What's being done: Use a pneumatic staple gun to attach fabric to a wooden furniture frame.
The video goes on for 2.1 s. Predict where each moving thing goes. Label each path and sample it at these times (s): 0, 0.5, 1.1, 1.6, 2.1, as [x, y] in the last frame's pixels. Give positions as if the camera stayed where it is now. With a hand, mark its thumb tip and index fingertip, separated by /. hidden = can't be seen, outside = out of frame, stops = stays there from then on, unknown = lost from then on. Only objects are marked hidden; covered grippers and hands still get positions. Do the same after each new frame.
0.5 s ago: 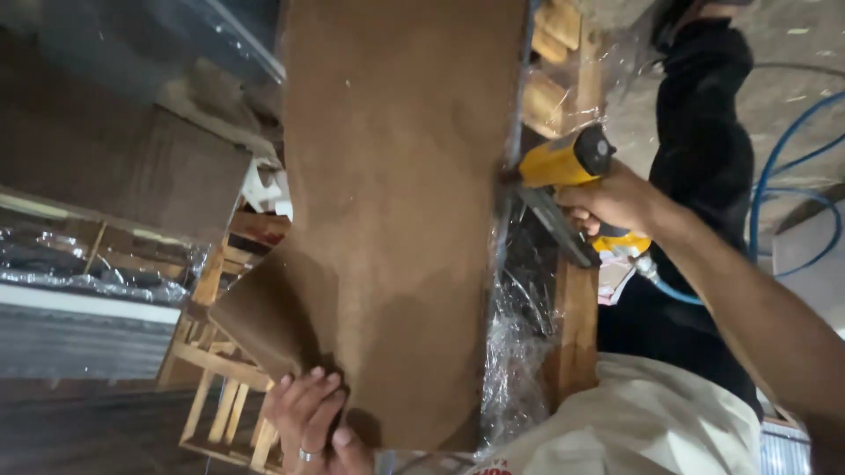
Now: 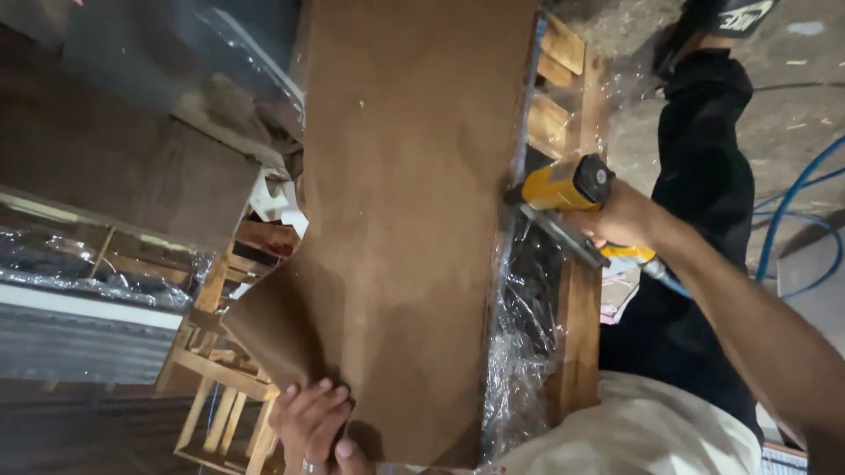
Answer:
yellow pneumatic staple gun: [570, 201] [592, 167] [611, 73] [572, 35] [525, 78]
left hand: [344, 439]/[346, 410] [341, 439]/[344, 413] [337, 414]/[338, 413] unknown
right hand: [564, 223]/[563, 211] [583, 189]/[582, 184] [601, 113]/[618, 75] [552, 80]/[577, 14] [533, 112]/[548, 87]

